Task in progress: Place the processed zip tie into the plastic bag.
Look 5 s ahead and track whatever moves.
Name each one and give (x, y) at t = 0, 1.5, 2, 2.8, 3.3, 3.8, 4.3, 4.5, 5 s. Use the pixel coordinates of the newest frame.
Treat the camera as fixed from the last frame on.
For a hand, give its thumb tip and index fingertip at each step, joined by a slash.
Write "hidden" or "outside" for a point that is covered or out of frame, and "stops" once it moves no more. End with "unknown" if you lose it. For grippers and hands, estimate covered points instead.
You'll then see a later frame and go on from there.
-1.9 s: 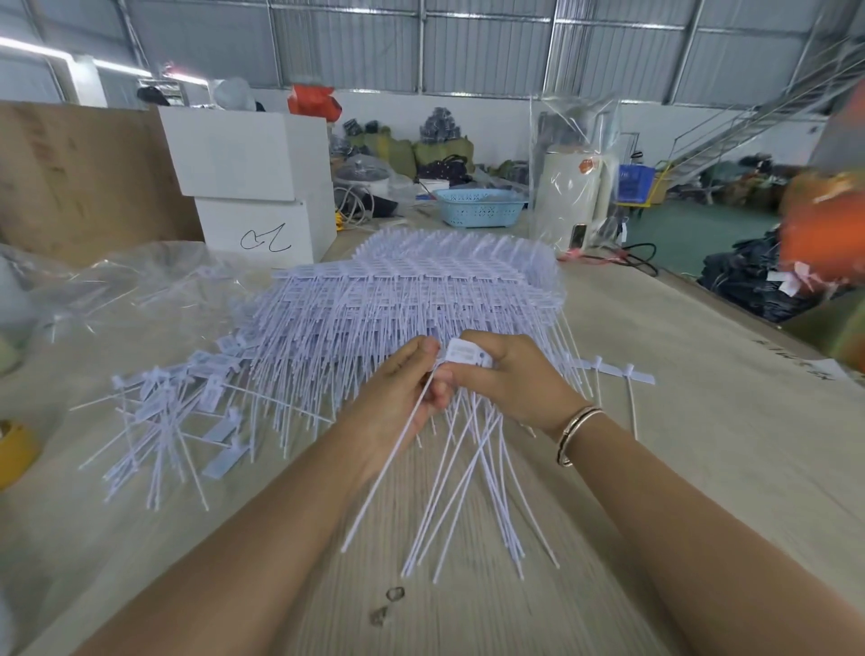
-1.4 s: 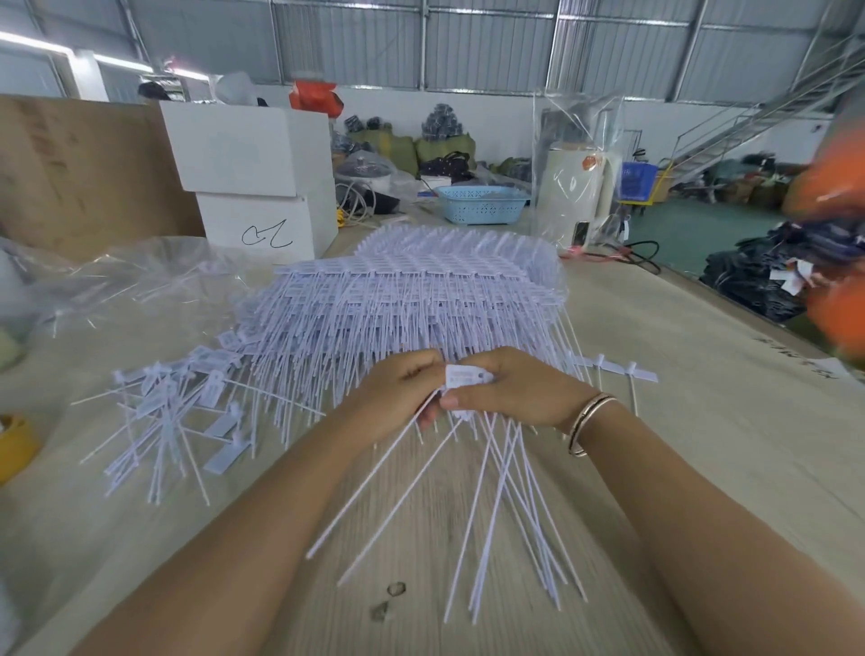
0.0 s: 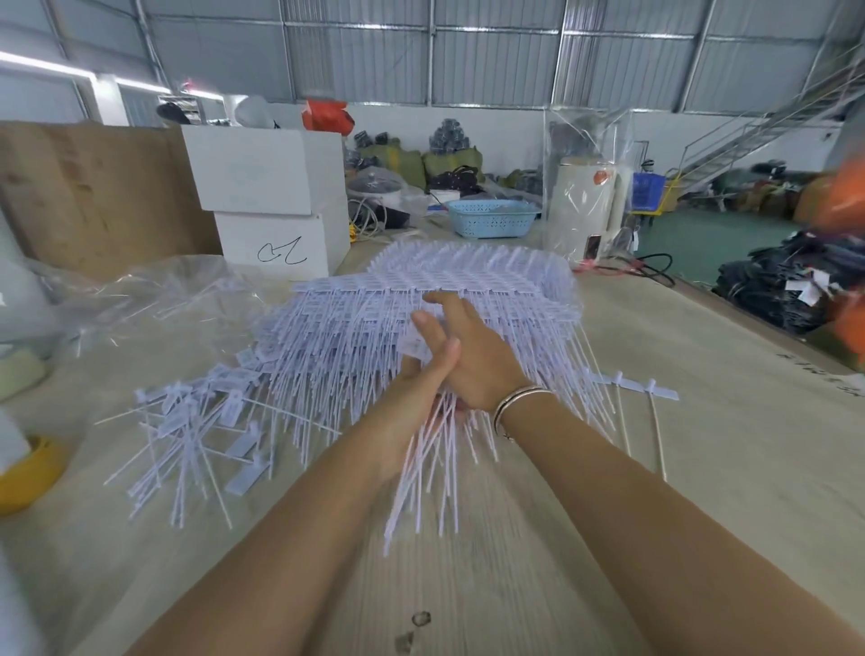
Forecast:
bunch of white tag zip ties: (432, 433) hidden (218, 412) stops
strip of white tag zip ties: hidden (402, 285) (407, 284) (413, 270) (455, 373) (431, 367) (454, 384) (442, 387) (455, 367)
left hand: (406, 319)/(427, 349) (280, 327)/(310, 308) (385, 363)/(398, 359) (385, 361)/(395, 352) (360, 312)/(392, 300) (518, 374)/(545, 403) (464, 342)/(476, 321) (476, 386)/(492, 357) (433, 347)/(442, 363)
right hand: (412, 314)/(420, 298) (290, 417)/(281, 410) (462, 287)/(457, 296) (445, 257)/(454, 251) (514, 393)/(523, 394) (508, 381)/(510, 365) (493, 387)/(497, 358) (479, 393)/(488, 356) (554, 354)/(559, 392)

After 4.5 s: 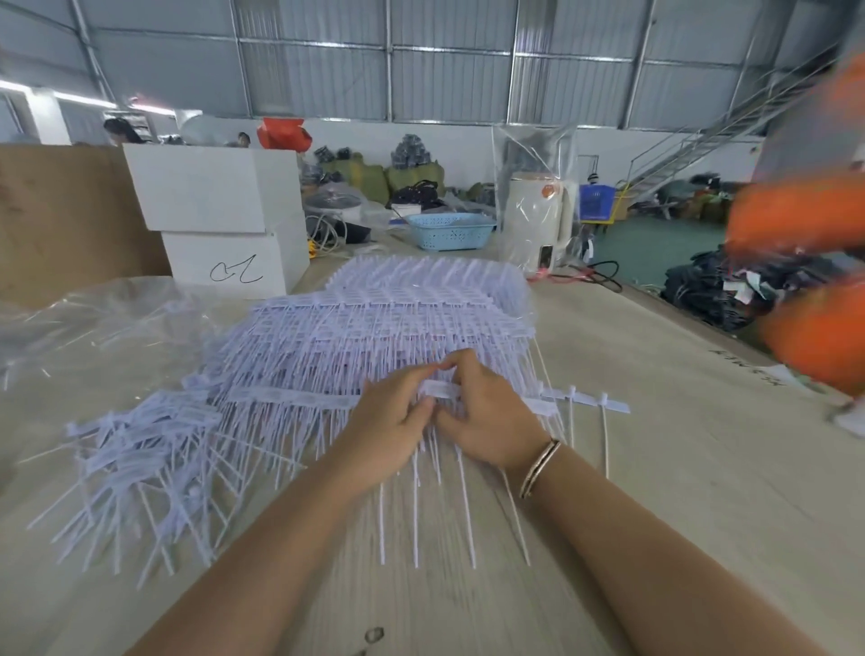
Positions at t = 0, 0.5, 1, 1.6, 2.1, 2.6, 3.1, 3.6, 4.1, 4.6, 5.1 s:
strip of white tag zip ties: (392, 399) (403, 379) (397, 390) (385, 414) (388, 415) (387, 416) (386, 416) (391, 421) (388, 429) (388, 413) (402, 423)
left hand: (428, 396)/(443, 367) (384, 361)/(392, 376) (386, 375)/(421, 359) (439, 381)/(443, 405) (445, 371)/(441, 386) (445, 364)/(432, 406) (410, 377)/(418, 403) (419, 370)/(418, 391) (424, 385)/(399, 422) (406, 370)/(410, 393) (432, 395)/(425, 403)
right hand: (431, 403)/(440, 366) (501, 361)/(508, 397) (467, 371)/(503, 396) (439, 399)/(449, 415) (439, 391)/(451, 414) (441, 381)/(441, 398) (490, 361)/(492, 384) (418, 398)/(443, 413) (416, 412)/(431, 434) (438, 382)/(446, 410) (419, 397)/(442, 395)

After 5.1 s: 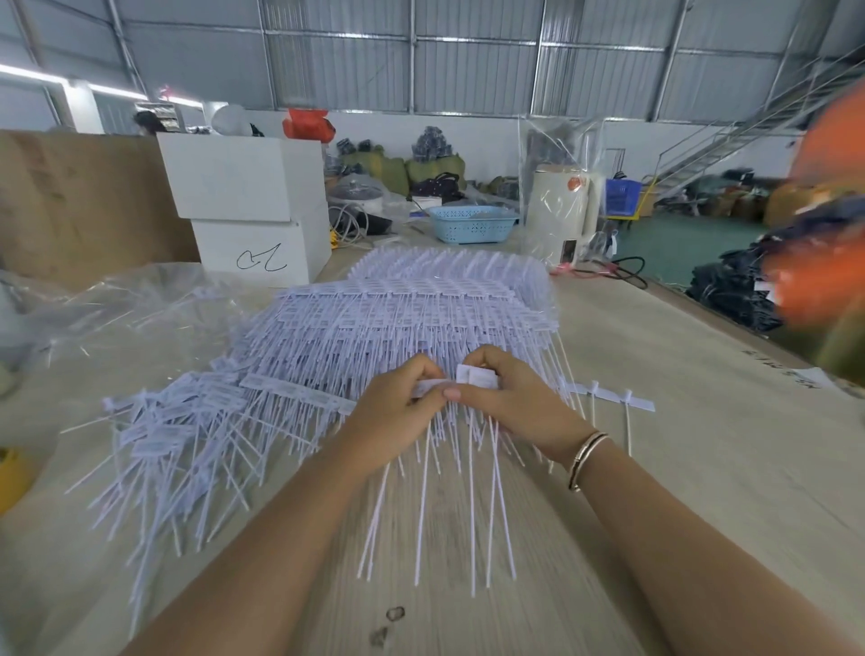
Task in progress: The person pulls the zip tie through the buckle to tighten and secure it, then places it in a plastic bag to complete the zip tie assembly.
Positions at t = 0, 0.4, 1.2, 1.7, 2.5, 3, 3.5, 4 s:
strip of white tag zip ties: (426, 410) (431, 417) (419, 401) (441, 415) (442, 415) (438, 406) (449, 417) (451, 418)
left hand: (454, 384)/(447, 392) (440, 386)/(437, 409) (427, 359)/(434, 388) (451, 400)/(456, 367) (439, 380)/(427, 413) (441, 356)/(449, 384) (443, 396)/(458, 393) (431, 376)/(443, 390)
right hand: (442, 385)/(464, 384) (438, 400)/(454, 417) (456, 366)/(462, 390) (438, 398)/(448, 397) (440, 408)/(456, 416) (436, 377)/(452, 394) (452, 386)/(477, 401) (445, 399)/(463, 408)

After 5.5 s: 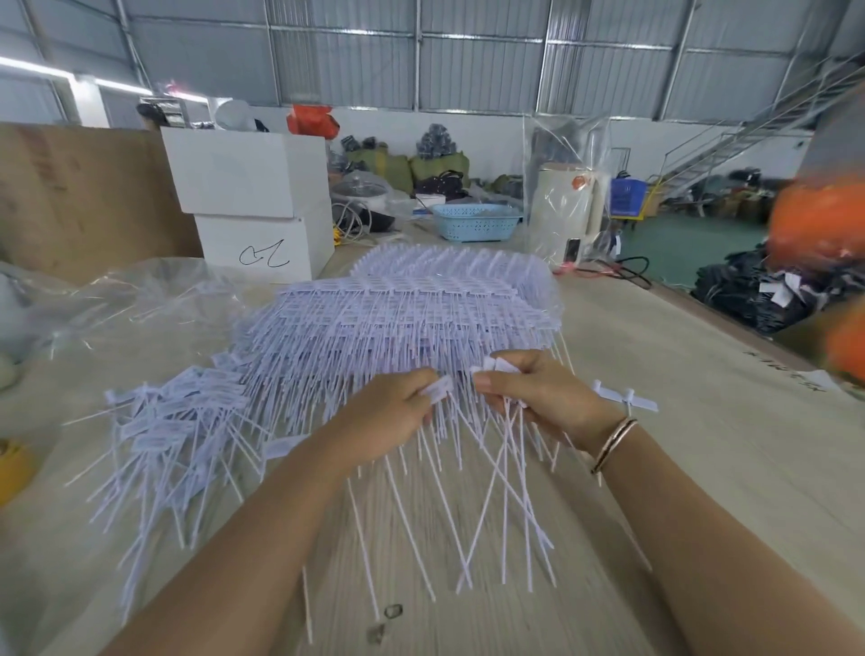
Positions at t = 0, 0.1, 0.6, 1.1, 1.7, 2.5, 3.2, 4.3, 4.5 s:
strip of white tag zip ties: (453, 422) (456, 425) (455, 429) (452, 433) (455, 414) (455, 423) (461, 420) (441, 440) (434, 445)
left hand: (436, 390)/(439, 405) (431, 411)/(447, 412) (436, 394)/(452, 363) (447, 396)/(440, 407) (444, 356)/(447, 379) (453, 370)/(447, 386) (420, 387)/(439, 367) (409, 389)/(431, 395) (409, 393)/(435, 400)
right hand: (463, 377)/(490, 399) (451, 397)/(474, 407) (441, 415)/(471, 410) (445, 409)/(469, 424) (451, 363)/(470, 374) (447, 381)/(460, 396) (473, 361)/(497, 390) (433, 396)/(461, 405) (429, 394)/(441, 419)

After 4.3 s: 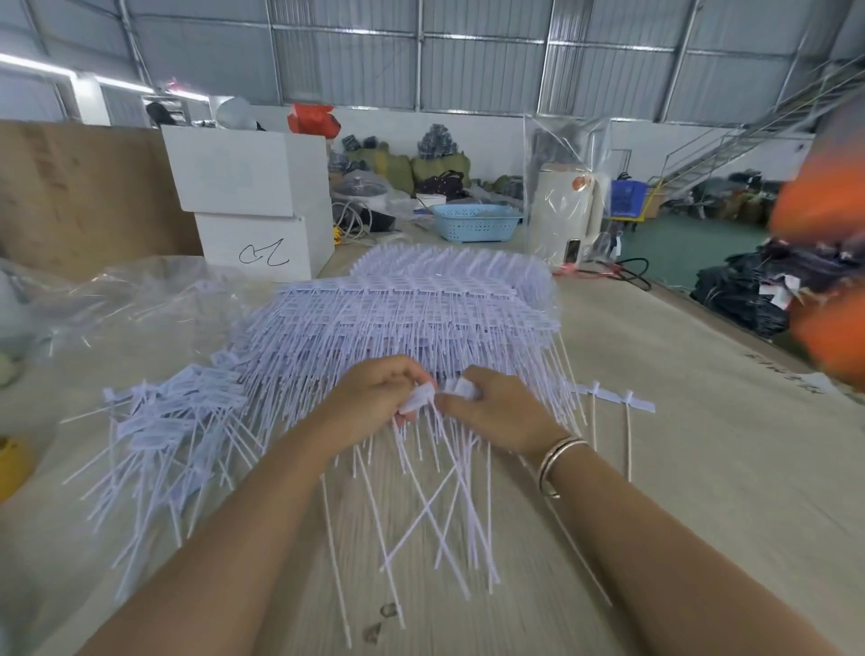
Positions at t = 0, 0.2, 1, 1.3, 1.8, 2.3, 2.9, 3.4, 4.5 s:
left hand: (408, 388)/(430, 395) (408, 392)/(434, 400) (435, 383)/(429, 415) (431, 370)/(437, 396) (419, 368)/(421, 404) (429, 392)/(427, 367) (430, 362)/(437, 402) (391, 396)/(418, 382) (434, 383)/(417, 399)
right hand: (432, 396)/(460, 405) (428, 394)/(440, 418) (432, 386)/(454, 420) (438, 373)/(440, 401) (461, 360)/(477, 388) (429, 385)/(445, 408) (442, 367)/(444, 387) (446, 370)/(441, 378) (443, 383)/(448, 405)

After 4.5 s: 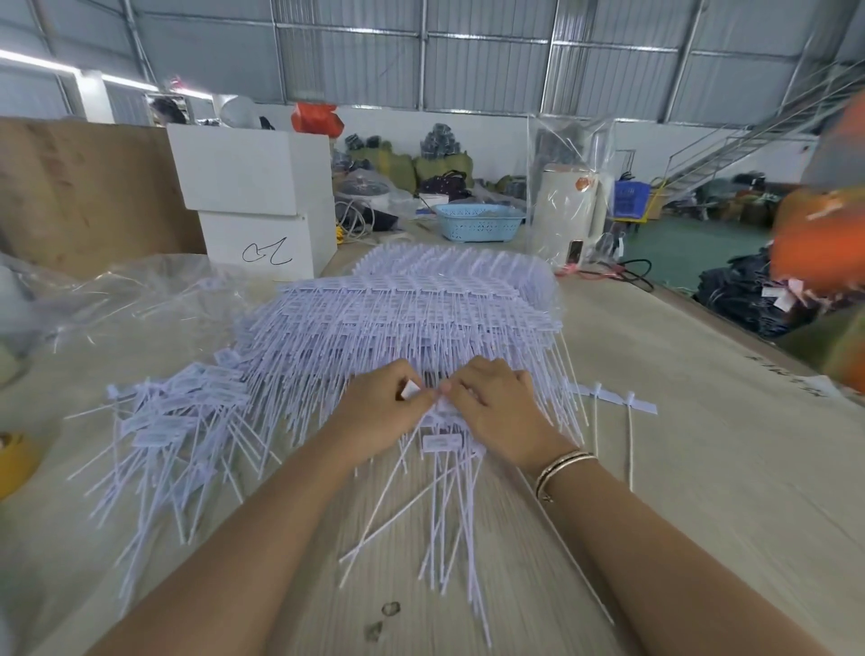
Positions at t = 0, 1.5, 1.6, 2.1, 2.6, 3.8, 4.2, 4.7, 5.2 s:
strip of white tag zip ties: (443, 449) (337, 388) (294, 372) (223, 404) (213, 397) stops
strip of white tag zip ties: (419, 288) (419, 288) (419, 288) (419, 288) (395, 290) (422, 289) (453, 231) (427, 348) (451, 327)
left hand: (437, 383)/(419, 399) (352, 384)/(348, 396) (298, 382)/(289, 387) (264, 400)/(208, 408) (350, 386)/(349, 385) (353, 380)/(357, 381) (334, 345)/(348, 361) (326, 339)/(341, 350) (323, 324)/(330, 314)
right hand: (445, 383)/(450, 404) (505, 371)/(474, 372) (502, 372)/(472, 375) (484, 386)/(454, 396) (415, 293)/(402, 290) (419, 283)/(420, 268) (428, 231)/(430, 234) (431, 347)/(444, 351) (461, 326)/(478, 338)

